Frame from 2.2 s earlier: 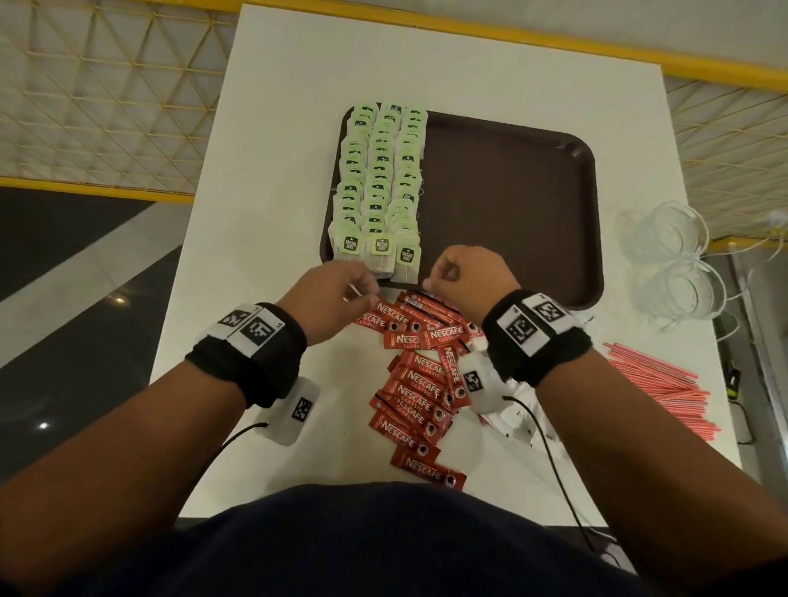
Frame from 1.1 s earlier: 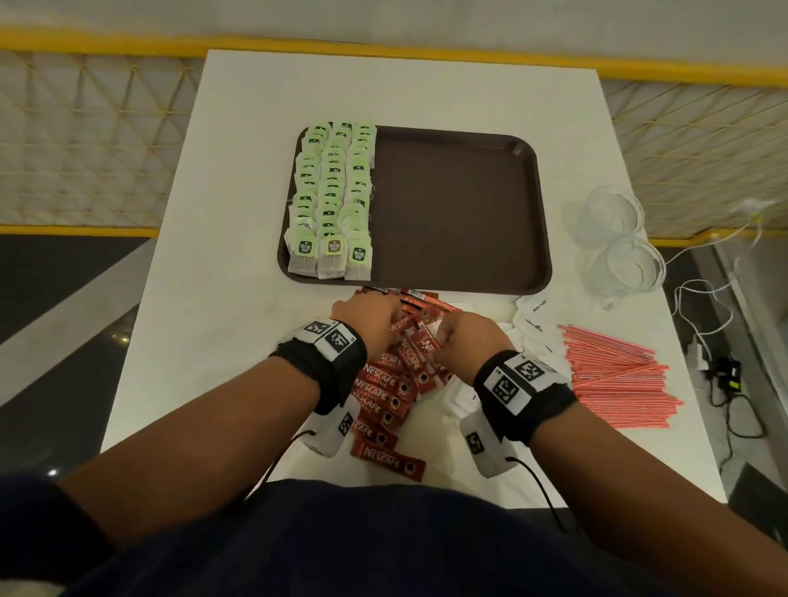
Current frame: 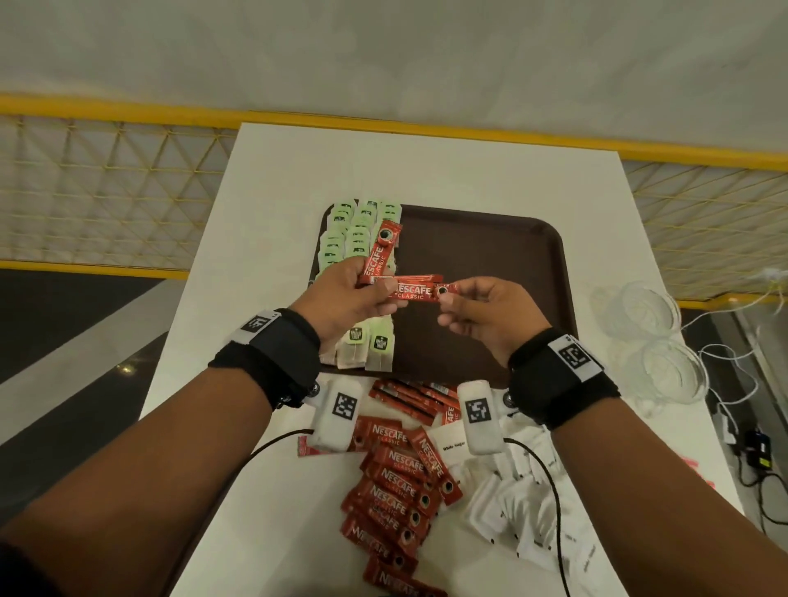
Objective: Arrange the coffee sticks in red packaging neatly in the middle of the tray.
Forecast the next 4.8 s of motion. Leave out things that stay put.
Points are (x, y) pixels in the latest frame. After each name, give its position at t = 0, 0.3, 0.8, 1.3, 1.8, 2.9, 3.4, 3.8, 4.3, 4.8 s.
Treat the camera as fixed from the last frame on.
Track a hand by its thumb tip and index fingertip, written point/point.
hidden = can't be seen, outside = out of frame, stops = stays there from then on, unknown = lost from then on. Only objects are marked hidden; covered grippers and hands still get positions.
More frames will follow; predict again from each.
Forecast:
red Nescafe coffee stick: (420, 291) (409, 230) (428, 225) stops
red Nescafe coffee stick: (415, 278) (396, 220) (358, 222) (389, 228) (399, 233) (424, 232) stops
red Nescafe coffee stick: (380, 251) (358, 198) (328, 195) (360, 198) (372, 204) (384, 229) (431, 239) (425, 243) stops
left hand: (395, 279)/(394, 276) (371, 216)/(376, 224) (338, 208)/(343, 216) (371, 213)/(369, 216) (382, 221)/(382, 219) (371, 229)/(370, 226) (370, 221)/(371, 221) (366, 225)/(365, 225) (373, 260)/(374, 265) (380, 405)/(390, 399)
right hand: (445, 299)/(442, 295) (440, 236)/(435, 233) (446, 226)/(450, 231) (405, 201)/(400, 225) (417, 229)/(419, 222) (431, 204)/(436, 218) (458, 242)/(455, 244) (446, 241)/(452, 246) (453, 269)/(465, 278) (459, 401)/(459, 394)

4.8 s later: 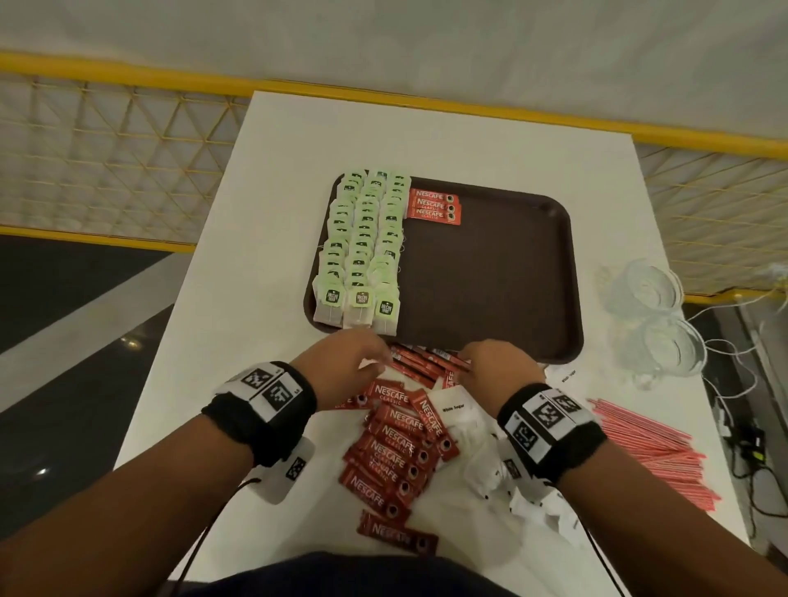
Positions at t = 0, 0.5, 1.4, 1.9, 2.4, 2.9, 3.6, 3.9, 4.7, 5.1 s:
red Nescafe coffee stick: hidden hidden (450, 337) (435, 282) (434, 226) stops
red Nescafe coffee stick: hidden hidden hidden (408, 263) (382, 215) (370, 213) (393, 235) (424, 239) (431, 239) (430, 237)
red Nescafe coffee stick: hidden hidden hidden (396, 258) (371, 206) (360, 206) (381, 210) (379, 209) (381, 230) (410, 241)
left hand: (383, 364)/(393, 360) (417, 381)/(421, 353) (394, 367)/(402, 356) (427, 274)/(415, 285) (392, 227)/(393, 228) (366, 230)/(380, 224) (391, 220)/(399, 232) (388, 211)/(392, 237) (371, 231)/(371, 238) (397, 229)/(399, 238)
right hand: (460, 365)/(460, 361) (460, 364)/(456, 365) (468, 331)/(460, 339) (453, 274)/(449, 281) (460, 236)/(461, 233) (446, 226)/(457, 231) (415, 215)/(421, 218) (448, 240)/(447, 242) (450, 226)/(462, 239) (434, 237)/(432, 238)

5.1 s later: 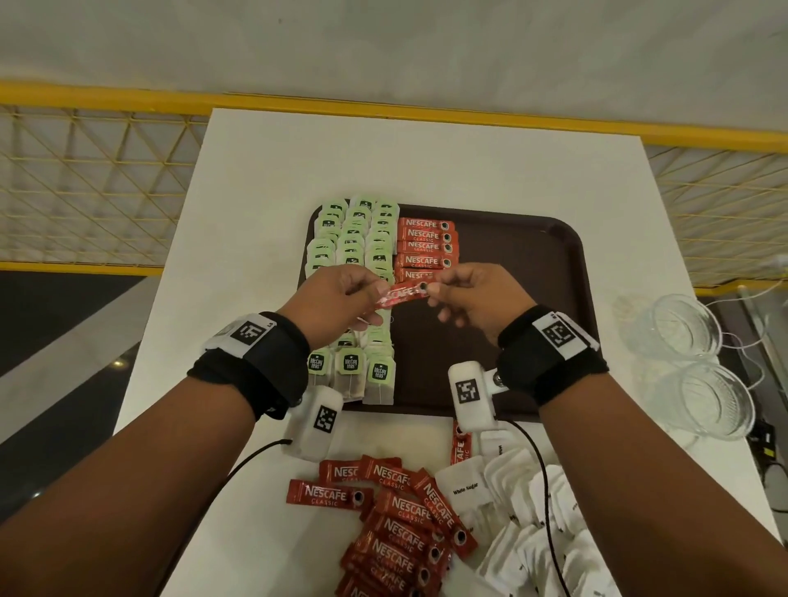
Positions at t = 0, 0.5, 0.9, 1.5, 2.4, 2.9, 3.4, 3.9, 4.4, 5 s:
red Nescafe coffee stick: (403, 293) (427, 295) stops
red Nescafe coffee stick: (461, 443) (461, 443) (461, 443) (455, 433) (414, 425) (407, 401) (398, 388) (434, 319) (425, 310) (425, 310)
red Nescafe coffee stick: hidden (390, 473) (390, 473) (390, 473) (355, 431) (352, 365) (379, 365) (358, 300) (353, 295) (412, 312)
red Nescafe coffee stick: (329, 495) (329, 495) (329, 495) (329, 495) (340, 457) (344, 387) (367, 374) (350, 313) (346, 307) (380, 331)
left hand: (386, 283)/(389, 289) (356, 292)/(361, 303) (349, 318)/(353, 331) (352, 489)/(359, 448) (332, 461)/(327, 452) (381, 401)/(361, 415) (380, 392)/(363, 402) (364, 319)/(354, 334) (339, 329)/(351, 336) (384, 335)/(390, 345)
right hand: (431, 287)/(429, 287) (455, 293)/(457, 301) (451, 287)/(461, 303) (446, 448)/(470, 443) (412, 419)/(422, 419) (406, 391)/(415, 391) (434, 354)/(434, 344) (466, 328)/(463, 324) (445, 310)/(456, 310) (429, 314)/(426, 313)

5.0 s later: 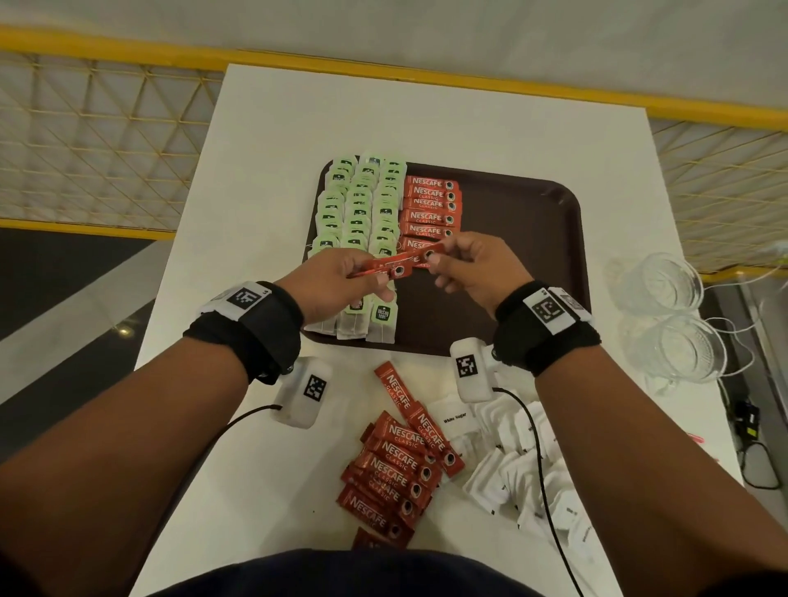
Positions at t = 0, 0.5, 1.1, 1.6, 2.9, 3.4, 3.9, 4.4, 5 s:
red Nescafe coffee stick: (415, 256) (438, 287) (425, 276) stops
red Nescafe coffee stick: (385, 270) (360, 260) (358, 277) (405, 284) (427, 291) stops
red Nescafe coffee stick: (433, 438) (433, 438) (433, 438) (433, 438) (433, 438) (427, 436) (433, 411) (438, 404) (445, 395)
left hand: (388, 273)/(394, 284) (351, 266)/(361, 258) (352, 285)/(353, 281) (390, 287)/(391, 282) (397, 432)/(391, 400) (396, 453)/(402, 407) (394, 445)/(397, 422) (397, 453)/(416, 414) (399, 445)/(411, 420)
right hand: (431, 257)/(428, 257) (460, 279)/(465, 288) (446, 273)/(464, 285) (436, 283)/(432, 283) (433, 454)/(454, 448) (446, 444)/(456, 447) (451, 424)/(456, 423) (458, 421)/(463, 420) (464, 413)/(466, 412)

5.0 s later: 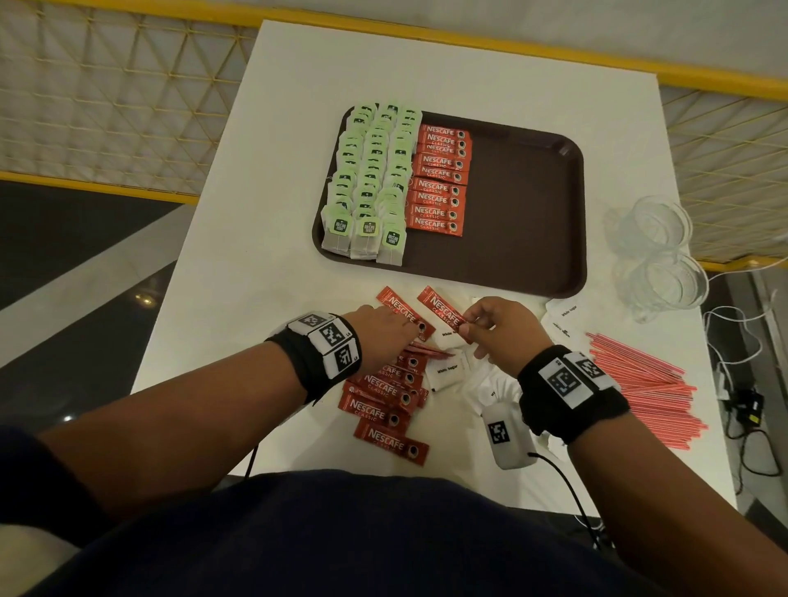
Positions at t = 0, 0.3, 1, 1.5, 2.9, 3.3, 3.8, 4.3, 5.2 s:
red Nescafe coffee stick: (445, 309) (451, 294) (433, 240) hidden hidden (433, 237) hidden hidden hidden
red Nescafe coffee stick: hidden (408, 342) (387, 229) (398, 231) hidden (435, 252) stops
red Nescafe coffee stick: hidden hidden (378, 236) (384, 239) (408, 249) (438, 263) stops
red Nescafe coffee stick: hidden hidden (379, 213) (390, 208) (410, 225) (387, 204) (413, 228) (419, 250) hidden
red Nescafe coffee stick: (425, 352) (420, 330) (373, 208) (384, 202) (402, 219) (380, 198) (400, 216) (399, 219) (402, 233)
left hand: (401, 352)/(414, 334) (402, 333)/(404, 325) (381, 233)/(379, 230) (396, 226)/(392, 227) (403, 240)/(406, 237) (385, 219)/(378, 228) (397, 235)/(394, 245) (393, 227)/(390, 239) (388, 232)/(394, 227)
right hand: (461, 326)/(463, 325) (473, 303)/(472, 303) (445, 240)/(461, 240) (409, 208)/(415, 218) (427, 235)/(429, 233) (464, 259)/(467, 255) (456, 218)/(455, 237) (441, 247)/(443, 241) (431, 214)/(433, 224)

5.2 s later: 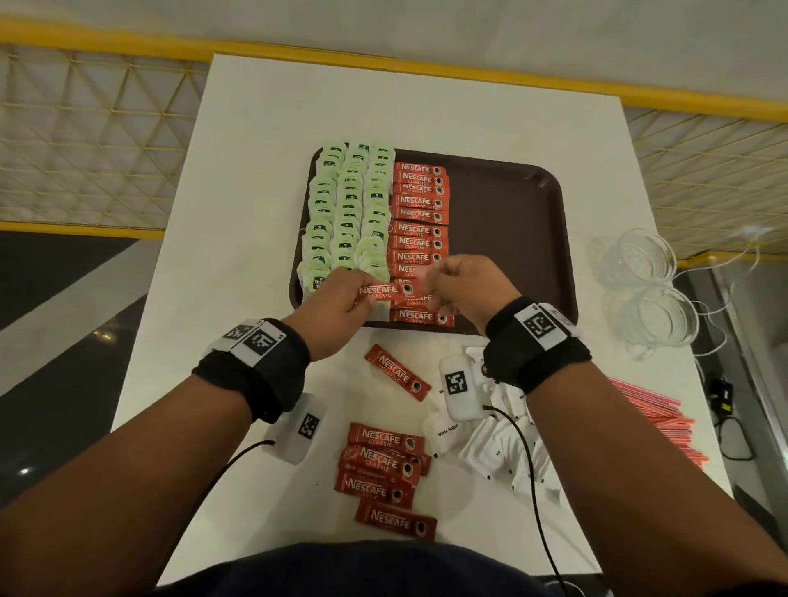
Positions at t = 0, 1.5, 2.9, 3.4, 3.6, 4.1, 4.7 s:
red Nescafe coffee stick: (398, 372) (394, 368) (423, 273) (432, 267) hidden hidden hidden
red Nescafe coffee stick: (385, 439) (402, 446) (377, 281) (406, 263) (408, 251) (420, 254) (421, 252)
red Nescafe coffee stick: (382, 462) hidden (383, 267) (394, 251) (392, 230) (365, 215) (403, 223)
red Nescafe coffee stick: hidden hidden (372, 260) (376, 249) (374, 227) (344, 211) (370, 209)
left hand: (374, 293)/(379, 284) (391, 466)/(404, 424) (375, 277)/(381, 284) (400, 265)/(393, 262) (404, 239)/(392, 240) (354, 220)/(359, 225) (386, 214)/(383, 223)
right hand: (419, 270)/(420, 279) (402, 393)/(416, 367) (446, 265)/(447, 263) (420, 233)/(427, 244) (425, 247)/(425, 246) (440, 247)/(441, 246) (424, 221)/(423, 220)

